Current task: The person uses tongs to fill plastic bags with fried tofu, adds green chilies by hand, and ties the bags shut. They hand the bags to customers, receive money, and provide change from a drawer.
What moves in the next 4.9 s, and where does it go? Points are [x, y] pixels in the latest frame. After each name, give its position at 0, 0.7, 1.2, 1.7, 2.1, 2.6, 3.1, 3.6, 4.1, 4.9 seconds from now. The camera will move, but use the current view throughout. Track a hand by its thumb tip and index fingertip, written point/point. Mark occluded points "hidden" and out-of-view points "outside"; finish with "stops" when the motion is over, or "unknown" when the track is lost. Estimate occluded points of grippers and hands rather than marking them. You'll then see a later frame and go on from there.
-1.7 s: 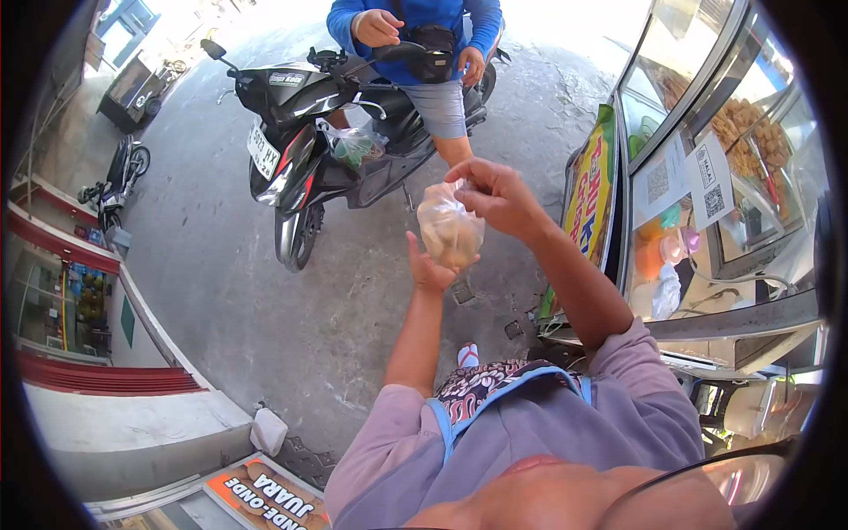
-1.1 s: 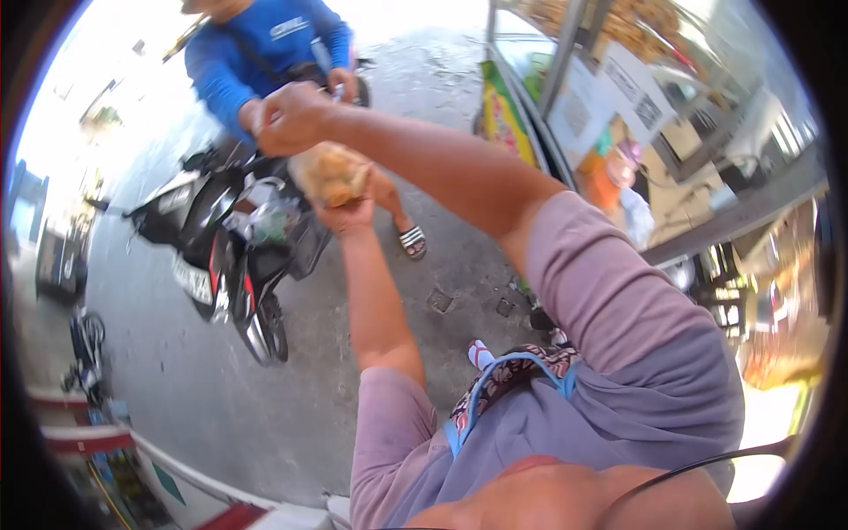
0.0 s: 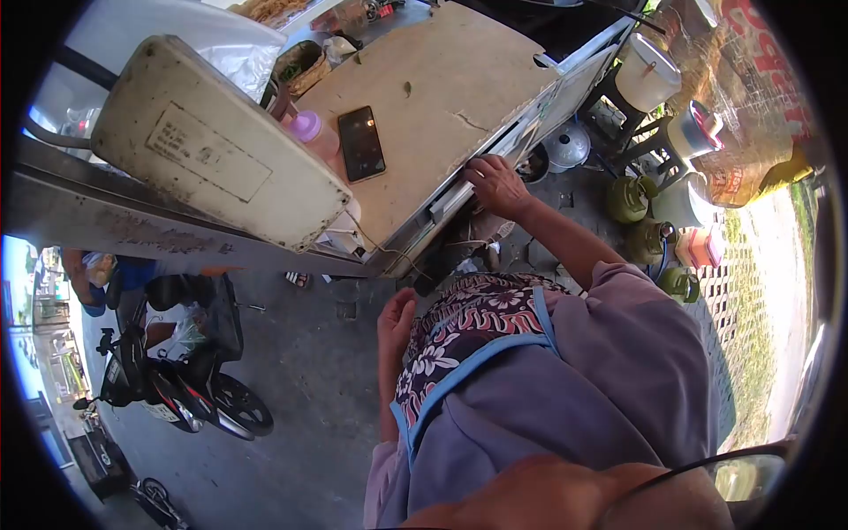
cash drawer: [453, 199] [478, 205] [478, 205] [478, 205] [478, 205] [478, 205] [478, 205] [478, 205] [454, 199] hidden
orange 5000 banknote: hidden hidden [520, 201] [253, 412] [159, 352] [132, 321] [80, 314] hidden hidden hidden
left hand: [412, 304]/[409, 291] [512, 274]/[508, 266] [508, 274]/[505, 267] [446, 277]/[436, 261] [371, 416]/[372, 416] [372, 430]/[372, 428] [372, 428]/[372, 427] [411, 322]/[408, 315] [456, 200]/[449, 195] [476, 193]/[451, 179]
right hand: [478, 184]/[471, 175] [497, 203]/[493, 191] [489, 197]/[478, 197] [270, 360]/[247, 360] [171, 336]/[167, 328] [139, 315]/[138, 300] [141, 350]/[138, 346] [443, 310]/[436, 305] [500, 160]/[492, 157] outside

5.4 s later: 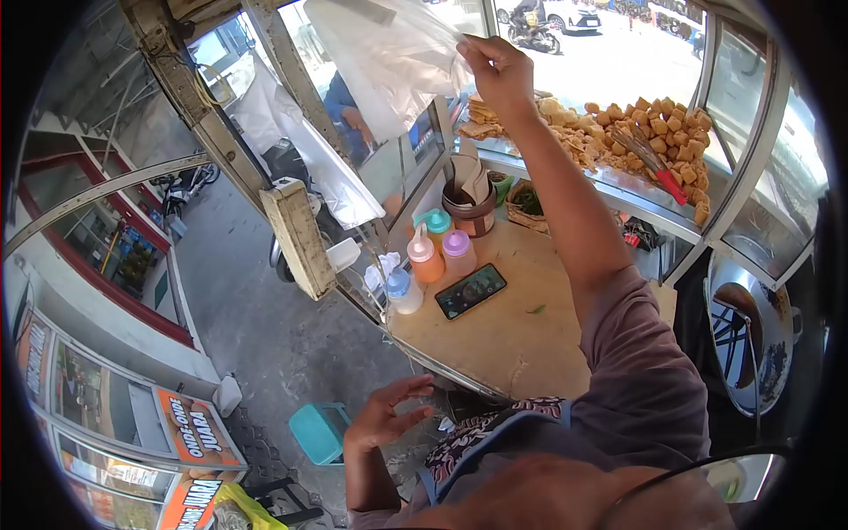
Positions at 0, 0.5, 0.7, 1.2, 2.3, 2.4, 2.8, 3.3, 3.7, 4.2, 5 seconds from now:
clear plastic bag: [395, 64] [577, 204] [576, 307] [580, 286] [563, 329] [566, 339] [546, 329] [540, 336] [527, 343] [540, 348] [545, 334]
left hand: [430, 414]/[428, 376] [493, 354]/[507, 289] [589, 327]/[597, 280] [537, 284]/[573, 284] [544, 340]/[542, 340] [532, 335]/[532, 323] [540, 350]/[547, 339] [449, 376]/[451, 375] [433, 433]/[433, 433] [444, 442]/[443, 441] [422, 453]/[420, 450]
right hand: [459, 47]/[461, 38] [605, 219]/[603, 211] [584, 307]/[575, 293] [626, 259]/[622, 262] [591, 314]/[591, 305] [593, 323]/[595, 325] [574, 339]/[569, 319] [576, 346]/[563, 340] [554, 363]/[543, 354] [566, 363]/[556, 354] [575, 345]/[563, 336]

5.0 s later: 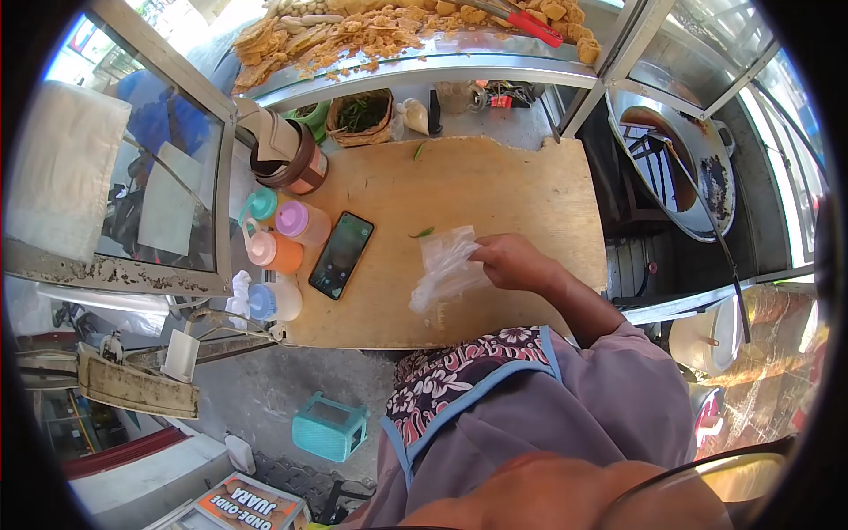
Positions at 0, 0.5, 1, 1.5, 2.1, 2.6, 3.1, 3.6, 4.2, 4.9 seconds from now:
clear plastic bag: [447, 269] [450, 207] [457, 204] [463, 170] [472, 149] [479, 141] [474, 148] [468, 142] [475, 155] [483, 158]
metal tongs with red handle: [510, 15] [510, 15] [510, 15] outside outside [518, 87] outside [510, 39] outside [533, 70]
left hand: [406, 426]/[404, 422] [434, 233]/[427, 213] [415, 198]/[416, 195] [417, 170]/[428, 153] [441, 151]/[436, 131] [448, 152]/[435, 125] [455, 161]/[444, 127] [452, 158]/[442, 124] [457, 165]/[446, 132] [466, 168]/[456, 137]
right hand: [488, 264]/[469, 261] [496, 221]/[469, 205] [494, 142]/[473, 124] [513, 3]/outside outside [573, 88]/[542, 63] outside [557, 51]/[534, 28] outside [589, 82]/[571, 62]

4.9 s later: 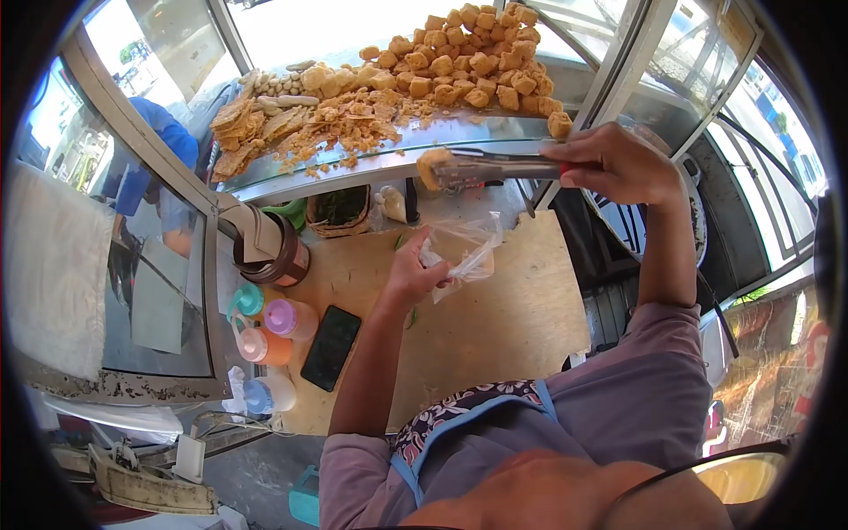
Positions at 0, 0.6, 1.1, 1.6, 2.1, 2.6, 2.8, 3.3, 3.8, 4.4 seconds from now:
clear plastic bag: [464, 252] [467, 256] [461, 284] [446, 276] [434, 277] [432, 299] [429, 303] [431, 298] [443, 269] [434, 250]
metal tongs with red handle: [511, 167] [499, 64] [511, 245] [508, 79] [471, 66] [498, 274] [474, 292] [510, 200] [478, 52] [429, 65]
fried tofu cube: hidden hidden hidden hidden hidden [437, 276] [421, 296] hidden hidden hidden
left hand: [449, 265]/[436, 231] [445, 271]/[432, 235] [440, 301]/[431, 256] [430, 289]/[418, 251] [409, 286]/[395, 251] [412, 320]/[404, 277] [414, 322]/[402, 278] [406, 318]/[391, 275] [430, 277]/[405, 240] [420, 270]/[397, 237]
right hand: [568, 179]/[549, 159] [525, 78]/[525, 74] [576, 247]/[555, 225] [547, 101]/[544, 88] [493, 85]/[497, 77] [571, 280]/[550, 254] [530, 297]/[513, 275] [561, 233]/[551, 201] [500, 69]/[508, 63] [449, 73]/[457, 66]

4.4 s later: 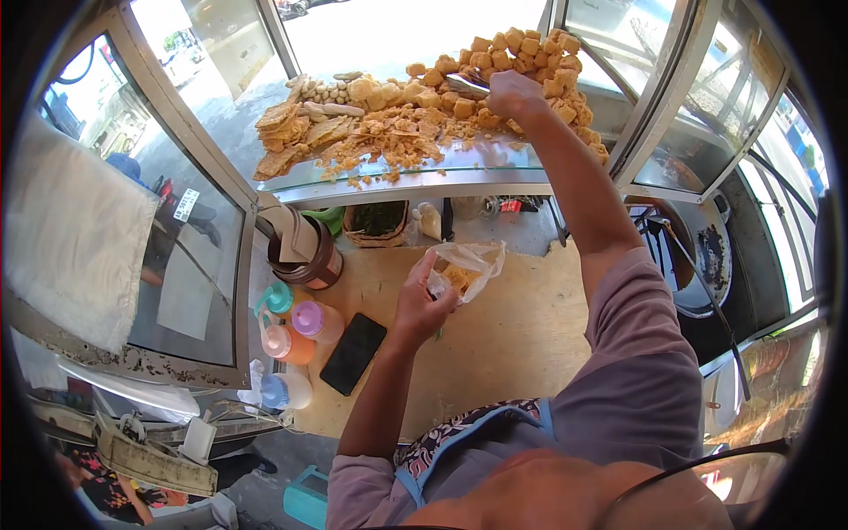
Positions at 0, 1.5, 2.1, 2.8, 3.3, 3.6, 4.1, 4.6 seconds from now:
clear plastic bag: [465, 270] [420, 397] [420, 345] [419, 348] [416, 354] [412, 355] [394, 375] [421, 425]
metal tongs with red handle: [474, 87] [535, 246] stops
single green chili: hidden [426, 331] [386, 287] hidden hidden hidden hidden hidden
small bunch of green chilies: hidden hidden hidden hidden [389, 216] [394, 302] hidden hidden
left hand: [450, 288]/[431, 253] [401, 413]/[385, 374] [400, 356]/[386, 321] [402, 364]/[394, 325] [397, 370]/[385, 331] [393, 373]/[383, 335] [363, 388]/[353, 356] [384, 389]/[377, 393]
right hand: [493, 98]/[501, 90] [441, 327]/[431, 328] [395, 290]/[390, 286] [381, 215]/[366, 211] [388, 212]/[384, 203] [396, 301]/[385, 299] [445, 358]/[422, 356] [447, 400]/[437, 403]

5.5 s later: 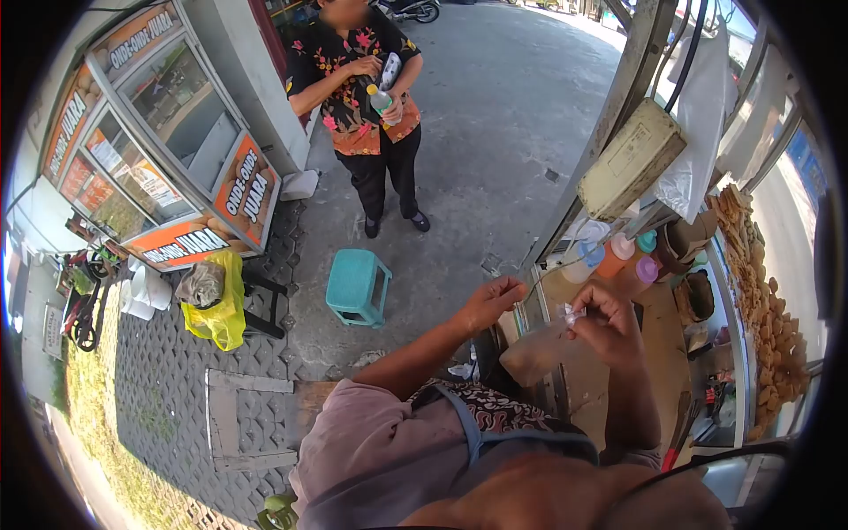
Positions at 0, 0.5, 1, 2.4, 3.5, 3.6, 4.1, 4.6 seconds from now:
clear plastic bag: [539, 350] [424, 310] [409, 306] [445, 337] [445, 319] stops
left hand: [525, 292]/[526, 293] [434, 273]/[469, 298] [425, 295]/[449, 319] [455, 332]/[486, 334] [451, 315]/[479, 321] stops
right hand: [574, 320]/[578, 316] [426, 274]/[421, 266] [388, 252]/[383, 251] [429, 303]/[419, 301] [443, 292]/[430, 277] [448, 289]/[437, 274] [445, 286]/[434, 272] [440, 287]/[428, 275]

